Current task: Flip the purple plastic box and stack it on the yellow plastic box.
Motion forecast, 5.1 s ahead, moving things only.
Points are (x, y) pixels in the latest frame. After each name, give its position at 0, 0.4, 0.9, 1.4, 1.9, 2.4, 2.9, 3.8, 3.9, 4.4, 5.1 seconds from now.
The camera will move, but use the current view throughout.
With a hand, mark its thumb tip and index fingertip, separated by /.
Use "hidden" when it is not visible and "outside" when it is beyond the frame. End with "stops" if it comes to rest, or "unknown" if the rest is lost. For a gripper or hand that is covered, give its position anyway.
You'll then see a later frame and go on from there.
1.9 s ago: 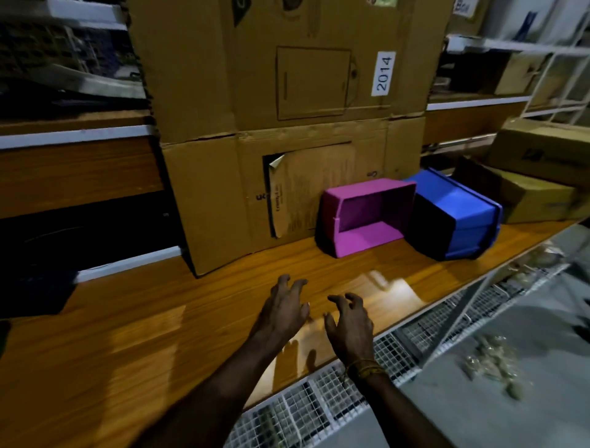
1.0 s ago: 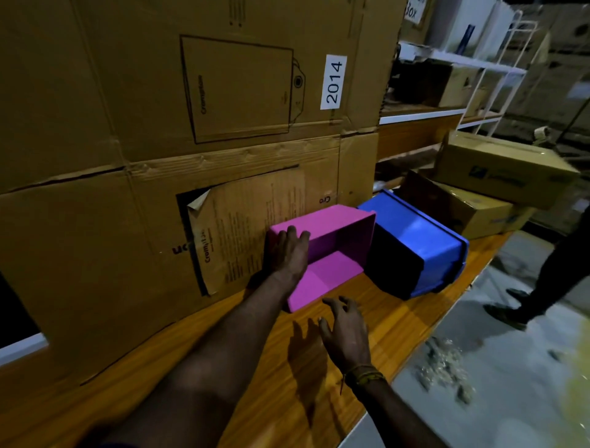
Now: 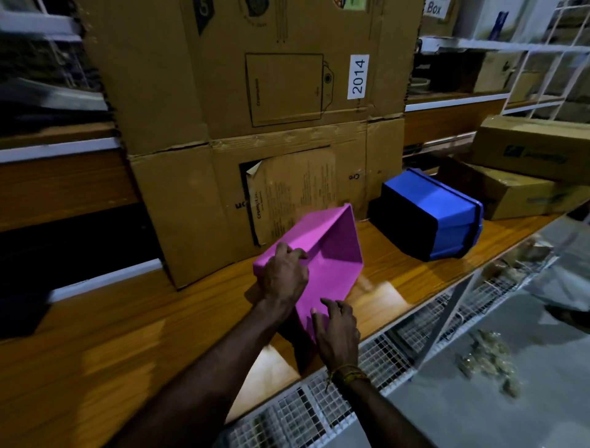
purple plastic box: (313, 263) (292, 277) (220, 305) (186, 334) (169, 345) (162, 346) (155, 366) (153, 384) (154, 385) (176, 382) (158, 369)
left hand: (298, 266)/(304, 256) (250, 280)/(257, 270) (149, 342)/(167, 323) (111, 376)/(111, 345) (95, 368)/(88, 364) (85, 323)/(86, 340) (88, 355)/(78, 348) (55, 420)/(67, 406) (56, 423)/(69, 422) (88, 400)/(98, 413) (52, 401)/(63, 378)
right hand: (313, 312)/(320, 303) (293, 331)/(298, 323) (236, 345)/(246, 328) (217, 350)/(238, 335) (190, 348)/(202, 344) (184, 321)/(192, 325) (167, 353)/(195, 333) (207, 378)/(201, 368) (205, 376)/(201, 369) (235, 376)/(220, 375) (218, 350)/(217, 331)

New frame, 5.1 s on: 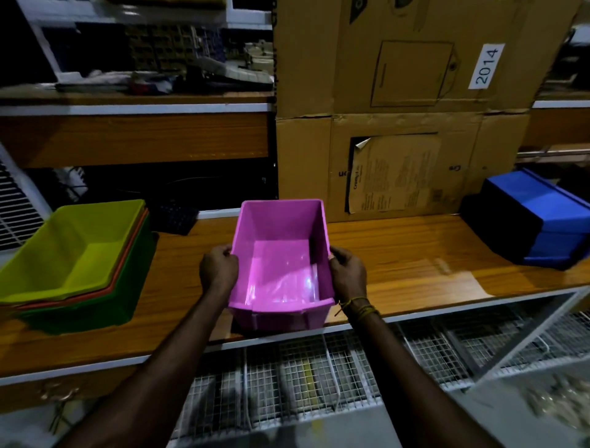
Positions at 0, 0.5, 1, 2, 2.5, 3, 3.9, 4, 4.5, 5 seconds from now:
purple plastic box: (281, 264) (238, 272) (149, 215) (6, 206) (31, 227) (46, 240) (65, 247) (65, 247) (65, 247) hidden
left hand: (231, 255)/(233, 247) (200, 251)/(201, 243) (93, 194)/(102, 192) outside outside outside (62, 250)/(65, 239) (87, 247)/(93, 237) (237, 270)/(238, 253) (370, 296)/(366, 276)
right hand: (328, 258)/(327, 248) (272, 249)/(278, 246) (181, 199)/(200, 196) (31, 191)/(54, 188) (55, 198)/(76, 200) (72, 226)/(84, 227) (99, 260)/(129, 248) (120, 263)/(148, 247) (255, 279)/(273, 261) (388, 299)/(403, 283)

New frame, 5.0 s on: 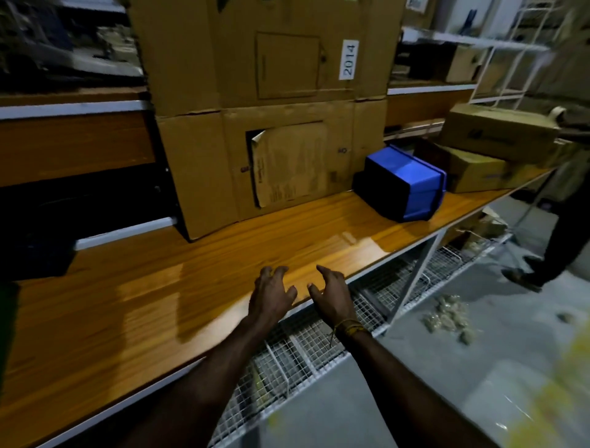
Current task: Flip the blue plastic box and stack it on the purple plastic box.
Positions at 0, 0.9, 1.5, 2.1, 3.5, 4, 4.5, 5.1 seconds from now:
blue plastic box: (404, 184) (404, 184) (403, 174) (402, 181) (294, 191) (251, 231) (218, 236) (183, 268)
left hand: (293, 285)/(286, 266) (355, 215)/(350, 203) (373, 185)/(364, 177) (380, 157)/(366, 161) (302, 184)/(296, 163) (283, 252)/(287, 231) (219, 263)/(210, 241) (127, 297)/(133, 287)
right hand: (310, 282)/(320, 264) (373, 206)/(383, 196) (393, 184)/(401, 170) (424, 193)/(421, 178) (335, 203)/(339, 202) unknown

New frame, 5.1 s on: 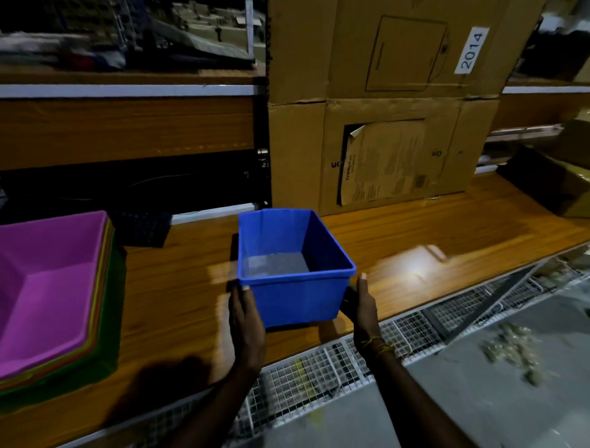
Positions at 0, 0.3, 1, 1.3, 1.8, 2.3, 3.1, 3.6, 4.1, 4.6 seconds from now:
blue plastic box: (289, 266) (276, 273) (264, 292) (237, 288) (229, 281) (240, 284) (236, 293) (237, 300) (247, 303) (243, 298)
left hand: (244, 290)/(246, 279) (226, 310)/(237, 308) (232, 326)/(200, 320) (287, 334)/(281, 323) (248, 341)/(250, 328) (214, 334)/(215, 321) (251, 328)/(247, 327) (202, 339)/(220, 312) (238, 334)/(225, 316) (232, 324)/(219, 308)
right hand: (358, 276)/(334, 285) (335, 284)/(319, 292) (314, 308)/(311, 286) (287, 316)/(281, 299) (274, 305)/(266, 295) (276, 295)/(277, 288) (284, 314)/(283, 313) (279, 323)/(279, 317) (276, 326)/(279, 304) (266, 315)/(271, 293)

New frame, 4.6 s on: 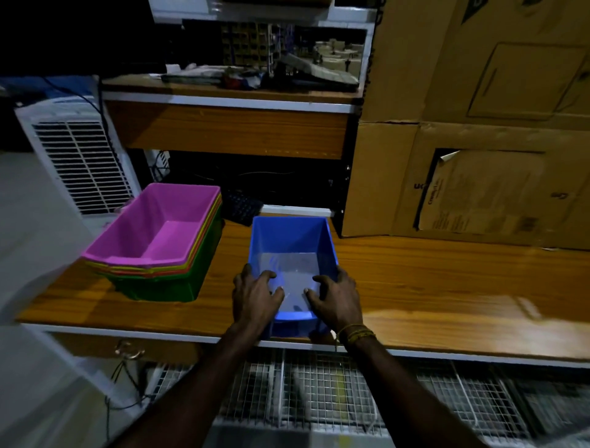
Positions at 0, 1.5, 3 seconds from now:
blue plastic box: (292, 271) (118, 167) (146, 220)
left hand: (278, 288)/(272, 273) (86, 166)/(94, 163) (126, 224)/(121, 209)
right hand: (306, 290)/(317, 276) (145, 179)/(164, 171) (161, 233)/(183, 216)

